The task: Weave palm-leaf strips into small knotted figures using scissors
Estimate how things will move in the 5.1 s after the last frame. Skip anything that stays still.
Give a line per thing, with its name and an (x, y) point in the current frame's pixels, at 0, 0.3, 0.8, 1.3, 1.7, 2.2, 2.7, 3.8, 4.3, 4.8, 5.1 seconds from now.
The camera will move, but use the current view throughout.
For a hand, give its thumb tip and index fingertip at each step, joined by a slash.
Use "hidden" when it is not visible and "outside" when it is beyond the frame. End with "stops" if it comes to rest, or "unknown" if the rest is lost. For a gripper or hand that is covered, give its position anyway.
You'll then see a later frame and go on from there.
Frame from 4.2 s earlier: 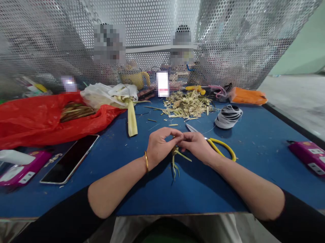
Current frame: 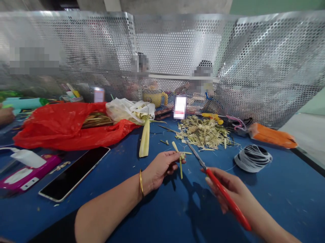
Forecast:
red and yellow handled scissors: (213, 178) (215, 179) (213, 186) (213, 184) (215, 175) (213, 184) (213, 179) (215, 176) (208, 180) (207, 182) (205, 184)
small knotted palm-leaf figure: (181, 157) (181, 160) (181, 163) (182, 161) (183, 157) (173, 146) (176, 149) (180, 151) stops
left hand: (184, 153)/(184, 160) (184, 155)/(189, 161) (184, 160)/(188, 167) (186, 157)/(187, 165) (187, 157)/(188, 159) (173, 144)/(172, 143) (178, 149)/(178, 147) (168, 141)/(178, 148) (181, 156)/(178, 147) (180, 156)/(177, 147) (178, 153)/(178, 149)
right hand: (202, 180)/(198, 175) (209, 187)/(201, 169) (205, 192)/(198, 185) (204, 188)/(198, 184) (206, 183)/(202, 168) (206, 196)/(199, 171) (207, 186)/(203, 164) (209, 176)/(209, 163) (208, 181)/(204, 169) (207, 184)/(202, 171) (207, 187)/(203, 174)

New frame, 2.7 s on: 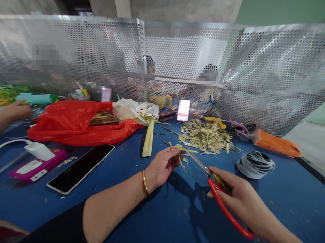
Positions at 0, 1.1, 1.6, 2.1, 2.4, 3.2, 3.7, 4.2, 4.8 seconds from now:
red and yellow handled scissors: (214, 182) (216, 179) (209, 183) (208, 185) (206, 187) (202, 199) stops
small knotted palm-leaf figure: (179, 151) (182, 153) (181, 152) (180, 153) (182, 153) (190, 162) (189, 169) (190, 166) (188, 165)
left hand: (180, 150)/(181, 149) (171, 142)/(181, 149) (184, 158)/(181, 149) (183, 158)/(179, 149) (181, 155)/(181, 151) (195, 169)/(190, 158) (199, 172)/(193, 172) (199, 169)/(195, 170) (199, 172)/(192, 167)
right hand: (208, 189)/(204, 167) (210, 180)/(210, 167) (209, 185)/(205, 173) (208, 188)/(204, 174) (208, 191)/(204, 177) (199, 180)/(199, 176) (198, 180)/(197, 188) (196, 179)/(198, 187) (198, 198)/(192, 194)

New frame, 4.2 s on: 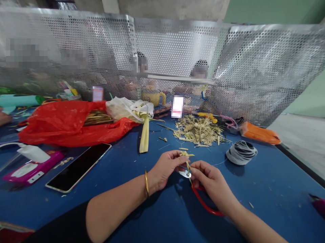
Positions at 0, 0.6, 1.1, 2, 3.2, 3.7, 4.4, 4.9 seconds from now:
red and yellow handled scissors: (194, 184) (194, 184) (194, 184) (194, 184) (194, 184) (197, 180) (207, 172) (183, 159)
left hand: (192, 159)/(189, 160) (193, 161)/(186, 158) (192, 160)/(188, 156) (190, 168)/(189, 161) (169, 145)/(167, 140) (182, 139)/(182, 141) (178, 130)/(179, 130) (153, 147)/(156, 151)
right hand: (190, 167)/(192, 175) (192, 184)/(187, 181) (196, 175)/(194, 172) (197, 171)/(197, 177) (202, 145)/(203, 146) (217, 193)/(198, 175) (219, 180)/(207, 172) (188, 165)/(182, 161)

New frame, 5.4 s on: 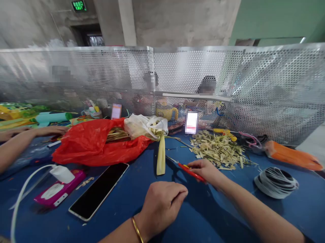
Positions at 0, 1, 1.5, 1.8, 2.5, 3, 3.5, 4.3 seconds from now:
red and yellow handled scissors: (187, 169) (237, 181) (241, 181) (234, 192) (239, 183) (230, 186) (222, 183) (208, 184)
folded palm-leaf bundle with stem: (161, 155) (161, 155) (161, 155) (161, 155) (161, 155) (161, 155) (162, 154) (221, 214)
left hand: (184, 191)/(189, 195) (185, 193)/(188, 197) (185, 196)/(189, 200) (187, 197)/(190, 201) (182, 191)/(185, 195) (163, 165)/(165, 168) (164, 164)/(157, 158) (197, 180)/(197, 187)
right hand: (190, 169)/(186, 169) (240, 191)/(233, 190) (242, 188)/(237, 186) (238, 196)/(230, 192) (239, 186)/(236, 184) (231, 193)/(225, 178) (226, 186)/(224, 173) (211, 197)/(206, 185)

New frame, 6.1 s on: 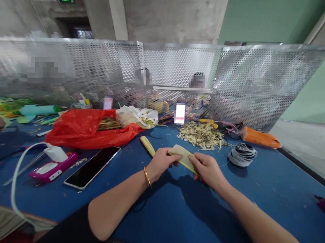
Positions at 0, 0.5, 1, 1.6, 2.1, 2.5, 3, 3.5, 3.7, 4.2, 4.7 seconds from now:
red and yellow handled scissors: (198, 173) (198, 173) (198, 173) (198, 173) (198, 164) (192, 163) (191, 160) (194, 159) (199, 157) (195, 166) (195, 166)
single tapered palm leaf: (185, 158) (187, 162) (174, 150) (164, 146) (154, 140) (150, 139) (145, 137) (151, 140) (151, 140) (163, 148) (199, 142)
left hand: (184, 156)/(181, 159) (177, 151)/(176, 153) (174, 150)/(172, 148) (171, 145)/(171, 146) (160, 139)/(159, 140) (155, 136)/(154, 137) (151, 133)/(150, 135) (157, 137)/(156, 138) (158, 138)/(157, 139) (173, 148)/(172, 147) (176, 147)/(172, 136)
right hand: (189, 157)/(194, 168) (186, 163)/(190, 167) (190, 156)/(195, 165) (189, 157)/(192, 165) (205, 164)/(204, 159) (198, 173)/(193, 160) (192, 157)/(188, 162) (189, 156)/(191, 161) (193, 156)/(194, 152) (188, 154)/(189, 157) (211, 144)/(213, 144)

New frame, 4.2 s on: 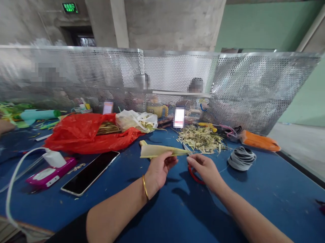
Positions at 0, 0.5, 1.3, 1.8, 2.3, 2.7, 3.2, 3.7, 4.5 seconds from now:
single tapered palm leaf: (162, 152) (198, 146) (180, 183) (176, 180) (174, 174) (178, 182) (173, 173) (167, 160) (184, 175)
thin palm-leaf strip: hidden hidden hidden hidden (191, 162) (187, 165) (192, 167) (228, 184) (218, 168)
left hand: (172, 153)/(171, 151) (175, 151)/(170, 140) (188, 165)/(187, 173) (186, 162)/(183, 169) (184, 157)/(182, 163) (182, 162)/(183, 166) (178, 155)/(178, 160) (170, 149)/(170, 154) (193, 173)/(189, 179)
right hand: (187, 158)/(188, 161) (210, 148)/(211, 148) (188, 163)/(192, 168) (189, 159)/(192, 166) (197, 157)/(194, 162) (183, 163)/(186, 169) (195, 163)/(192, 167) (231, 168)/(225, 178) (203, 151)/(205, 157)

